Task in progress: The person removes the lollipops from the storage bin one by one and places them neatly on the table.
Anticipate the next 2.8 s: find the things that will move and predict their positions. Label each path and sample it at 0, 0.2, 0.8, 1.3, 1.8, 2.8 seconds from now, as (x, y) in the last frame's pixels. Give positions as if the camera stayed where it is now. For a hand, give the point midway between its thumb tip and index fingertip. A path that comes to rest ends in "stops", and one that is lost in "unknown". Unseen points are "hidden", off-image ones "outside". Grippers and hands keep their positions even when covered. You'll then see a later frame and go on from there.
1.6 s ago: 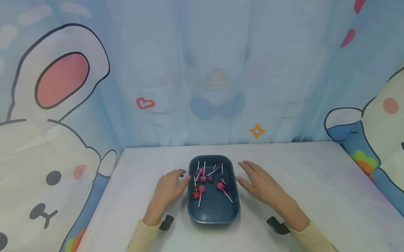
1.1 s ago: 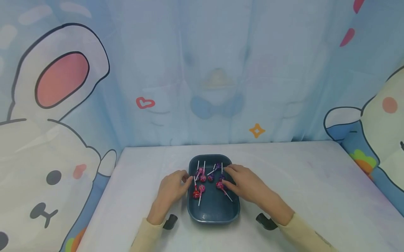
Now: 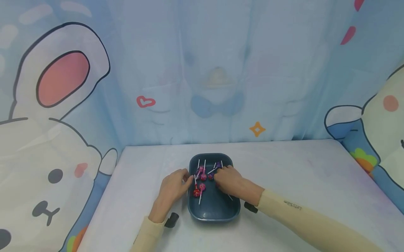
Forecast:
pink lollipop: (220, 183) (219, 183) (218, 181) (216, 171) (226, 163) (250, 166)
right hand: (229, 181) (229, 181) (225, 176) (228, 170) (236, 164) (260, 166)

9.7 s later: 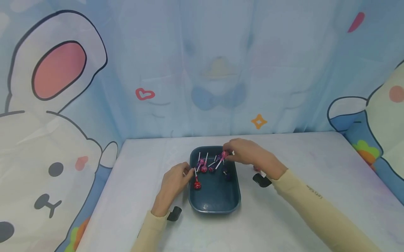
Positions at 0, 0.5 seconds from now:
pink lollipop: (224, 155) (238, 149)
right hand: (236, 156) (249, 151)

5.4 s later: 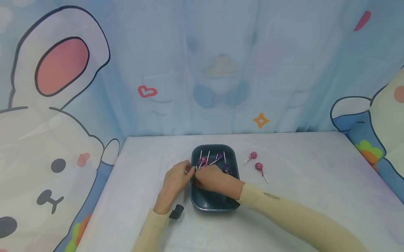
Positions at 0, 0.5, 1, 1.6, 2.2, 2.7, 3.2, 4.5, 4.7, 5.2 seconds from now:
red lollipop: (198, 183) (201, 180) (205, 177) (209, 166) (221, 156) (232, 151) (250, 149) (267, 163) stops
right hand: (211, 180) (210, 179) (217, 177) (221, 168) (233, 162) (242, 156) (260, 154) (277, 166) (277, 167) (276, 163)

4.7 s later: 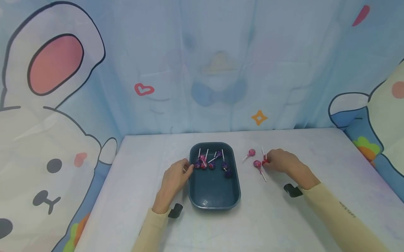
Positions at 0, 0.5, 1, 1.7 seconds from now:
right hand: (275, 164) (274, 161) (272, 155) (264, 153)

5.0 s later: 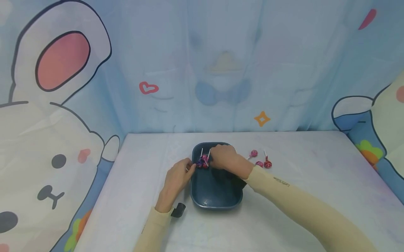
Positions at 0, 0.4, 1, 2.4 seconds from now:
purple lollipop: (211, 159) (214, 153) (220, 151) (256, 149)
right hand: (225, 161) (226, 157) (232, 156) (266, 154)

